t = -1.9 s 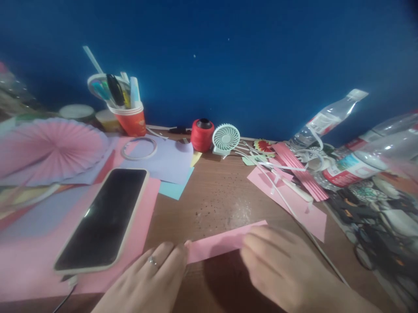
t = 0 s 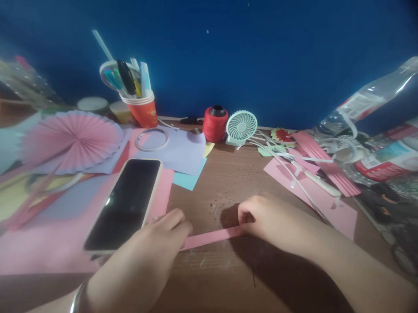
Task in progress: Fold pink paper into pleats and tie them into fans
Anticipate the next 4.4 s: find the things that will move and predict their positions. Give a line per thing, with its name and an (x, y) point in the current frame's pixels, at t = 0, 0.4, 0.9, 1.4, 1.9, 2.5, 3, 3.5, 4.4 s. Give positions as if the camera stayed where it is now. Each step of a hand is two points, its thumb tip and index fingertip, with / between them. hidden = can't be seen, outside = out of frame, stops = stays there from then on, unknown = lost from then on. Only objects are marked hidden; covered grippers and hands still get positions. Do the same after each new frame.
pink pleated paper strip: (199, 240) (201, 240) (206, 238) (211, 234) (223, 233) (226, 233) (227, 236) (230, 230) (251, 217)
left hand: (162, 250)/(179, 254) (163, 251)/(180, 259) (175, 272)/(199, 248) (186, 279)/(207, 241) (201, 277)/(229, 242) (227, 273)/(242, 239) (245, 279)/(255, 248) (245, 240)/(256, 238) (242, 224)/(238, 234)
right hand: (244, 226)/(249, 233) (241, 228)/(248, 233) (240, 230)/(246, 233) (248, 230)/(250, 234) (267, 228)/(263, 229) (268, 228)/(262, 229) (267, 236)/(268, 231) (279, 229)/(277, 225) (286, 208)/(271, 197)

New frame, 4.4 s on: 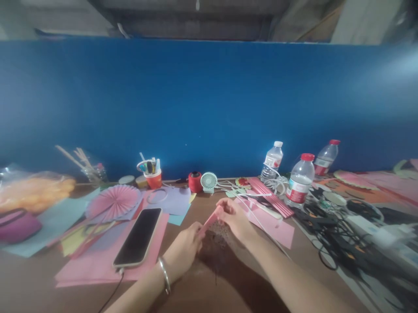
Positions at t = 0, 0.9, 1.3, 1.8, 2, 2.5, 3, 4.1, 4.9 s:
pink pleated paper strip: (206, 226) (200, 233) (218, 223) (213, 222) (212, 223) (200, 221) (201, 234) (199, 223) (201, 218)
left hand: (203, 232)/(204, 242) (206, 229)/(204, 246) (211, 238)/(206, 251) (197, 231)/(206, 242) (202, 234)/(205, 224) (193, 223)/(194, 222) unknown
right hand: (214, 215)/(214, 214) (205, 217)/(199, 227) (231, 196)/(226, 205) (215, 214)/(211, 217) (213, 217)/(211, 218) (209, 223)/(208, 215) (207, 234)/(205, 237) (204, 229)/(203, 226) (204, 226)/(202, 226)

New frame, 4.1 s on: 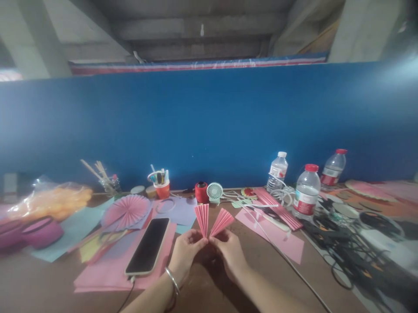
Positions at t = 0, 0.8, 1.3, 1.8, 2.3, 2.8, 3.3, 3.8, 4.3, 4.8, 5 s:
left hand: (207, 239)/(205, 236) (210, 244)/(208, 240) (210, 245)/(208, 235) (210, 242)/(212, 239) (212, 244)/(214, 244) (204, 252)/(209, 250) (213, 244)/(216, 251) (211, 244)/(212, 255) (213, 249)/(213, 251) (207, 237)/(207, 237) (203, 234)/(203, 235)
right hand: (211, 238)/(211, 236) (211, 235)/(210, 236) (210, 238)/(208, 238) (210, 239)/(211, 242) (213, 236)/(212, 239) (210, 237)/(211, 239) (216, 230)/(212, 232) (222, 225)/(218, 223) (225, 224)/(220, 222) (216, 231)/(215, 228) (221, 226)/(219, 225)

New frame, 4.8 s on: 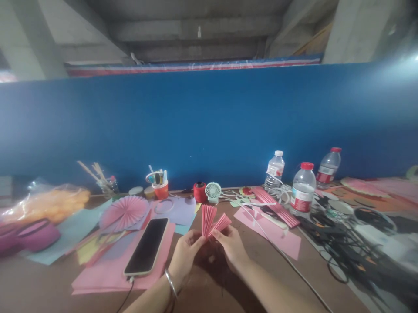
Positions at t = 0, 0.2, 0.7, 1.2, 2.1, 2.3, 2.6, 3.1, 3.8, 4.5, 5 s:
pink pleated paper strip: (209, 231) (205, 235) (207, 237) (207, 241) (208, 247) stops
left hand: (206, 236)/(206, 236) (201, 233)/(202, 234) (205, 240)/(199, 240) (206, 245)/(200, 231) (209, 252)/(204, 243) stops
right hand: (214, 230)/(213, 227) (219, 225)/(218, 224) (210, 241)/(211, 239) (210, 242)/(211, 245) (210, 252)/(213, 250) (213, 249)/(213, 249) (213, 247)/(213, 248) (213, 248)/(213, 249) (210, 249)/(211, 247) (210, 250)/(213, 247) (213, 245)/(213, 246)

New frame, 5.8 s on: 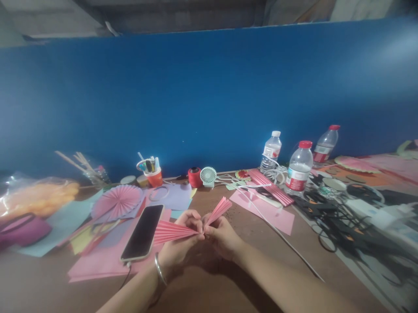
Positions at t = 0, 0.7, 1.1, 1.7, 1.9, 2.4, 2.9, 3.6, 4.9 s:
pink pleated paper strip: (202, 230) (203, 231) (202, 233) (201, 221) (201, 220) (201, 222) (202, 220) (203, 215) (200, 223)
left hand: (205, 234)/(199, 219) (204, 238)/(198, 220) (204, 243)/(199, 222) (206, 230)/(204, 221) (204, 226)/(203, 224) (204, 227)/(203, 230) (199, 221)/(200, 221) stops
right hand: (207, 230)/(206, 230) (204, 236)/(206, 233) (204, 241)/(206, 235) (204, 228)/(208, 221) (203, 224)/(207, 221) (205, 219)/(204, 218) (205, 218)/(204, 220) (201, 222)/(201, 222) (207, 215)/(205, 217)

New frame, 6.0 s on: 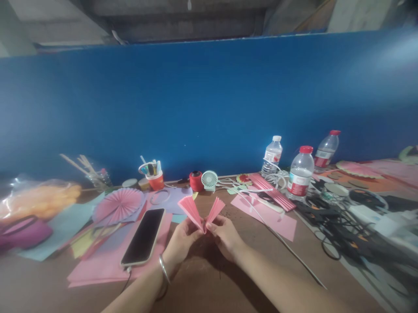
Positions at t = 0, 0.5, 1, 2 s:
left hand: (205, 230)/(204, 223) (204, 229)/(204, 221) (203, 233)/(203, 228) (206, 237)/(201, 232)
right hand: (208, 225)/(204, 221) (206, 227)/(204, 224) (205, 235)/(207, 234) (203, 240)/(204, 233)

